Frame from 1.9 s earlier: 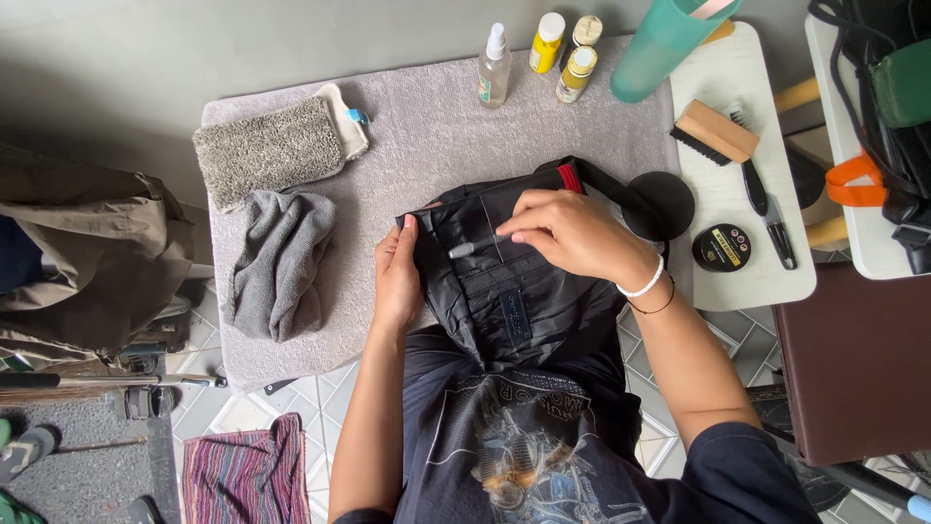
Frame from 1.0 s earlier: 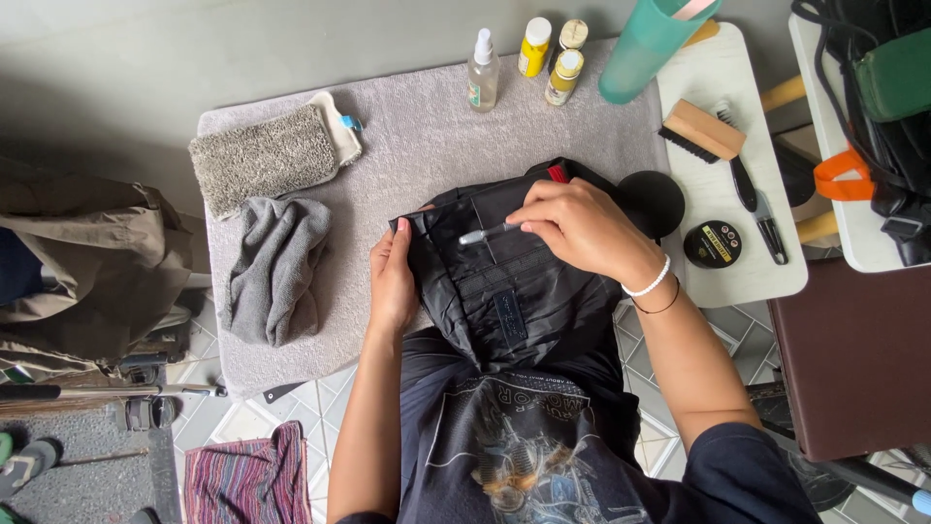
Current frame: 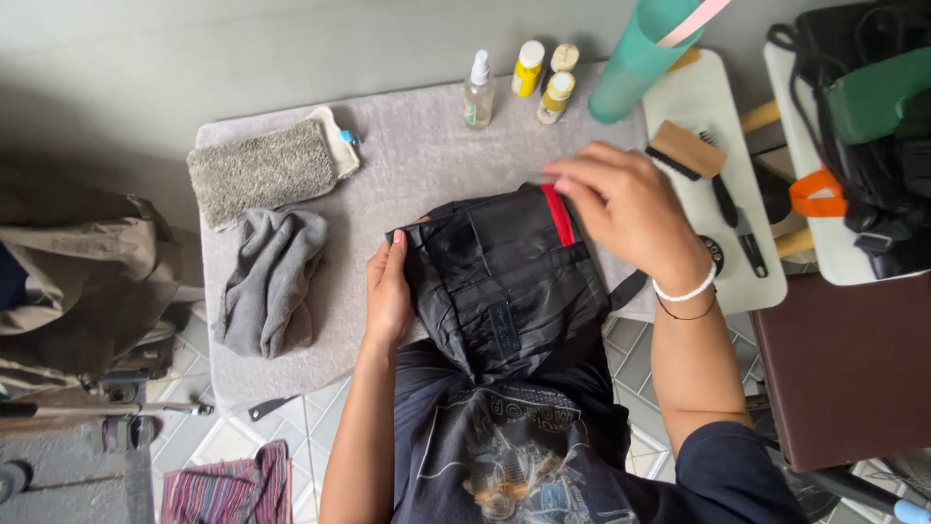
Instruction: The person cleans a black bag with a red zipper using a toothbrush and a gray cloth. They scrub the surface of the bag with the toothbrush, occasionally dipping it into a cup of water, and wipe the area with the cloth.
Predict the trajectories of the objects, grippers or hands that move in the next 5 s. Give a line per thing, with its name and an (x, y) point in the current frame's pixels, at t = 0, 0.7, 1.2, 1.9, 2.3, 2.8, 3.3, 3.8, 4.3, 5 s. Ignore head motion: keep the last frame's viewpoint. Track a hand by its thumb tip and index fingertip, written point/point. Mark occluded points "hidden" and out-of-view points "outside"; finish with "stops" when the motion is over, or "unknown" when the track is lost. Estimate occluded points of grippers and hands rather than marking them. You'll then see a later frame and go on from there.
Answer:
clear gray toothbrush: (550, 176) (692, 29) (503, 239) (480, 270) (487, 264) (498, 252) (509, 260) (514, 252) (503, 235) (491, 245)
left hand: (399, 224)/(425, 231) (427, 246)/(418, 274) (403, 248)/(417, 263) (399, 253)/(415, 271) (398, 252)/(414, 270) (398, 252)/(414, 269) (398, 251)/(415, 269) (398, 252)/(414, 269) (399, 253)/(414, 269) (403, 253)/(413, 261)
right hand: (562, 186)/(544, 178) (723, 22)/(708, 50) (527, 235)/(511, 237) (496, 262)/(483, 265) (505, 256)/(495, 259) (517, 245)/(507, 249) (528, 251)/(518, 257) (529, 245)/(526, 254) (520, 231)/(513, 234) (509, 242)/(499, 243)

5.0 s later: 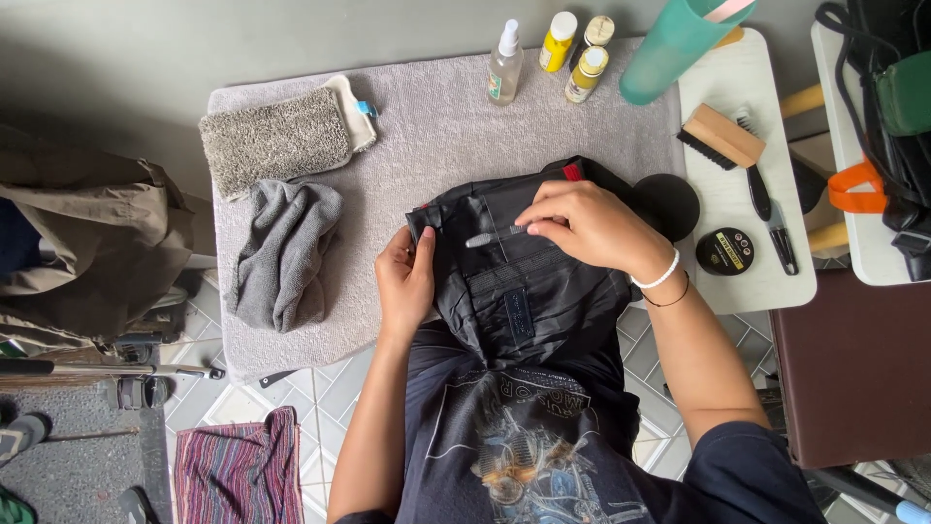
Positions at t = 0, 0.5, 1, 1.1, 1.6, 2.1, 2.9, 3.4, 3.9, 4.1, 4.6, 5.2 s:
black bag with red zipper: (521, 266) (514, 265) (509, 266) (509, 266) (516, 268) (507, 264) (505, 263) (501, 263) (498, 265) (501, 263) (513, 256) (513, 256)
clear gray toothbrush: (512, 230) (512, 214) (508, 199) (514, 191) (527, 182) (525, 185) (529, 187) (532, 184) (530, 185) (528, 182) (522, 189) (508, 198)
gray cloth: (282, 253) (282, 253) (287, 233) (322, 219) (462, 255) (427, 250) (452, 228) (391, 202) (429, 217) (385, 217) (310, 238) (313, 244)
left hand: (419, 234)/(428, 242) (418, 241)/(400, 217) (305, 249)/(293, 215) (333, 245)/(327, 205) (486, 276)/(481, 244) (450, 264)/(440, 250) (477, 244)/(471, 216) (426, 202)/(414, 183) (452, 232)/(449, 204) (413, 229)/(406, 200) (339, 245)/(312, 211) (347, 256)/(308, 225)
right hand: (531, 228)/(520, 228) (529, 222)/(516, 213) (522, 212)/(514, 199) (530, 210)/(521, 199) (538, 201)/(532, 195) (535, 201)/(531, 197) (541, 204)/(535, 200) (545, 204)/(537, 199) (541, 205)/(535, 198) (541, 204)/(535, 197) (532, 207)/(528, 199) (527, 219)/(522, 207)

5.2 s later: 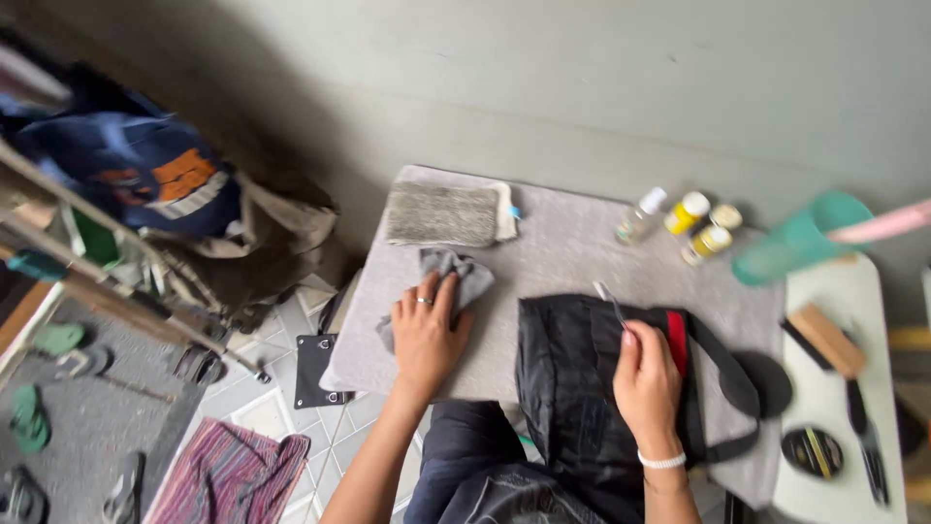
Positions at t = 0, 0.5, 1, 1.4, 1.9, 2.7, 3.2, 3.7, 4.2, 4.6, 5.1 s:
black bag with red zipper: (594, 390) (594, 390) (594, 390) (594, 390) (594, 390) (596, 385) (598, 380) (578, 418) (568, 386) (609, 377) (587, 361)
clear gray toothbrush: (618, 314) (625, 313) (624, 309) (632, 310) (722, 342) (701, 388) (692, 363) (713, 395) (757, 422) (802, 326) (870, 277)
gray cloth: (442, 291) (444, 286) (447, 281) (452, 284) (464, 295) (443, 309) stops
left hand: (468, 310)/(452, 275) (472, 304)/(458, 270) (477, 303)/(466, 265) (477, 306)/(474, 267) (500, 323)/(472, 284) (623, 391)/(624, 347) (638, 362)/(634, 324) (674, 442)/(645, 425) (609, 390)/(594, 389) (574, 325)/(558, 329) (551, 336)/(518, 287)
right hand: (631, 337)/(628, 326) (636, 329)/(633, 324) (637, 327)/(630, 323) (648, 333)/(640, 323) (715, 374)/(712, 353) (679, 411)/(711, 390) (671, 398)/(680, 381) (678, 431)/(674, 427) (709, 445)/(720, 440) (761, 355)/(768, 348) (890, 304)/(880, 295)

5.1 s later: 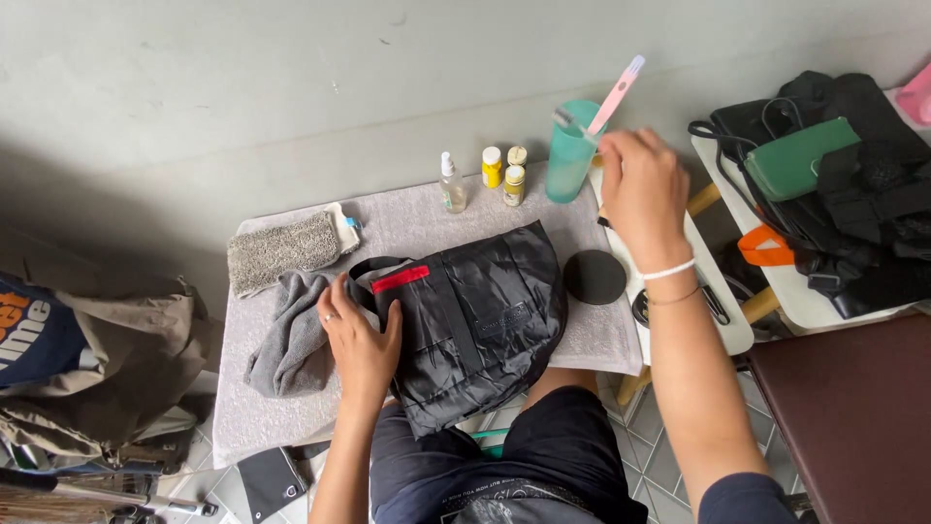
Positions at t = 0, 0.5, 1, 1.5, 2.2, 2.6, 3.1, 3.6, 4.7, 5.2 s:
black bag with red zipper: (468, 323) (473, 322) (484, 331) (489, 328) (489, 330) (488, 327) (486, 326) (485, 327) (464, 334) (470, 327)
clear gray toothbrush: (588, 135) (594, 127) (492, 257) (413, 286) (414, 293) (425, 284) (429, 291) (432, 289) (450, 288) (593, 133)
left hand: (394, 306)/(341, 274) (398, 299)/(379, 281) (396, 291)/(398, 292) (398, 301)/(398, 298) (399, 304)/(397, 298) (398, 304)/(396, 298) (398, 307)/(395, 299) (399, 305)/(396, 297) (395, 302)/(393, 296) (383, 291)/(390, 292)
right hand: (609, 148)/(603, 146) (616, 115)/(602, 136) (503, 262)/(490, 258) (434, 300)/(420, 289) (438, 297)/(420, 289) (449, 293)/(429, 283) (452, 298)/(436, 289) (453, 293)/(437, 290) (474, 289)/(459, 285) (630, 135)/(617, 139)

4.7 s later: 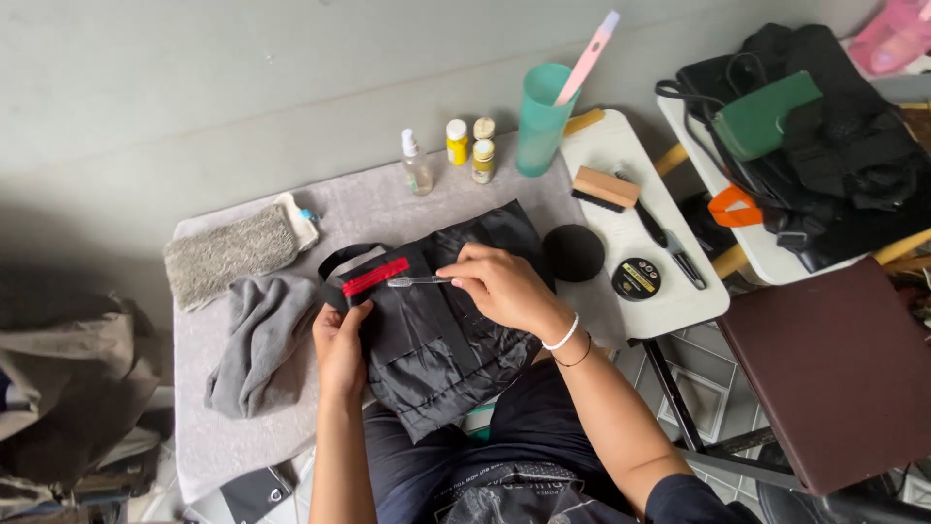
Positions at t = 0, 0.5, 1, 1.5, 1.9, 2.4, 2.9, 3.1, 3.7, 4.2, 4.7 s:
clear gray toothbrush: (431, 279) (567, 96) (560, 99) (429, 258) (436, 252) (431, 251) (426, 276) (433, 276) (414, 276) (420, 266) (410, 281)
left hand: (370, 299)/(367, 292) (356, 288)/(364, 288) (349, 284)/(363, 289) (348, 276)/(363, 284) (348, 281)/(363, 290) (373, 283)/(368, 282) stops
right hand: (457, 278)/(440, 276) (606, 96)/(592, 102) (591, 102)/(578, 120) (453, 250)/(434, 249) (459, 243)/(441, 244) (455, 261)/(437, 251) (450, 289)/(432, 277) (453, 288)/(438, 277) (434, 289)/(419, 278) (436, 280)/(425, 268) (429, 295)/(416, 283)

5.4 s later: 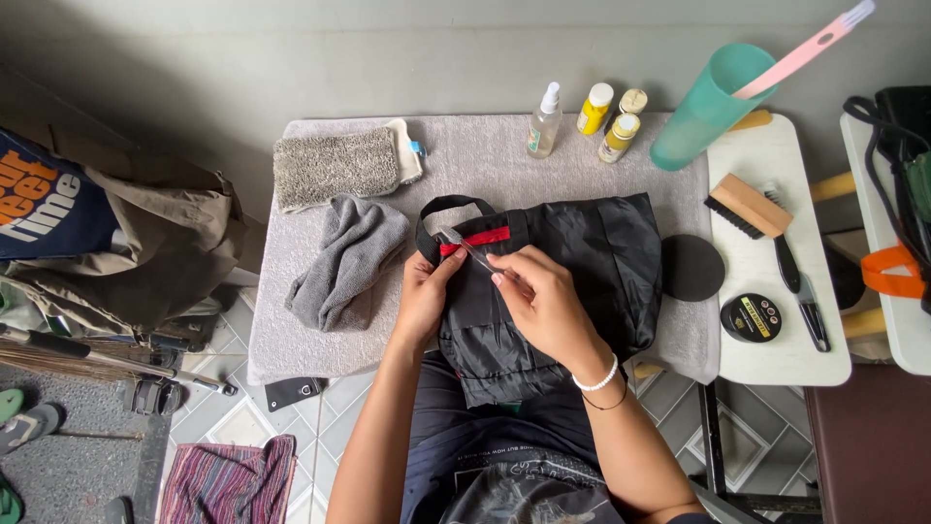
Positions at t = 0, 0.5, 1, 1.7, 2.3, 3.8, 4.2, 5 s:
clear gray toothbrush: (479, 258) (482, 255) (475, 253) (478, 253) (501, 238) (538, 258) (523, 241) (524, 234)
gray cloth: (346, 261) (346, 261) (346, 261) (346, 261) (346, 261) (346, 261) (346, 261) (440, 240)
left hand: (462, 248)/(464, 243) (460, 249)/(463, 244) (464, 248)/(466, 243) (463, 247)/(465, 245) (462, 247)/(463, 244) (449, 235)/(456, 242) (389, 270)/(342, 219) (460, 260)/(467, 245)
right hand: (497, 277)/(486, 265) (500, 271)/(484, 255) (497, 272)/(479, 257) (499, 272)/(482, 255) (519, 257)/(505, 238) (551, 278)/(541, 262) (521, 273)/(527, 239) (506, 277)/(552, 216)

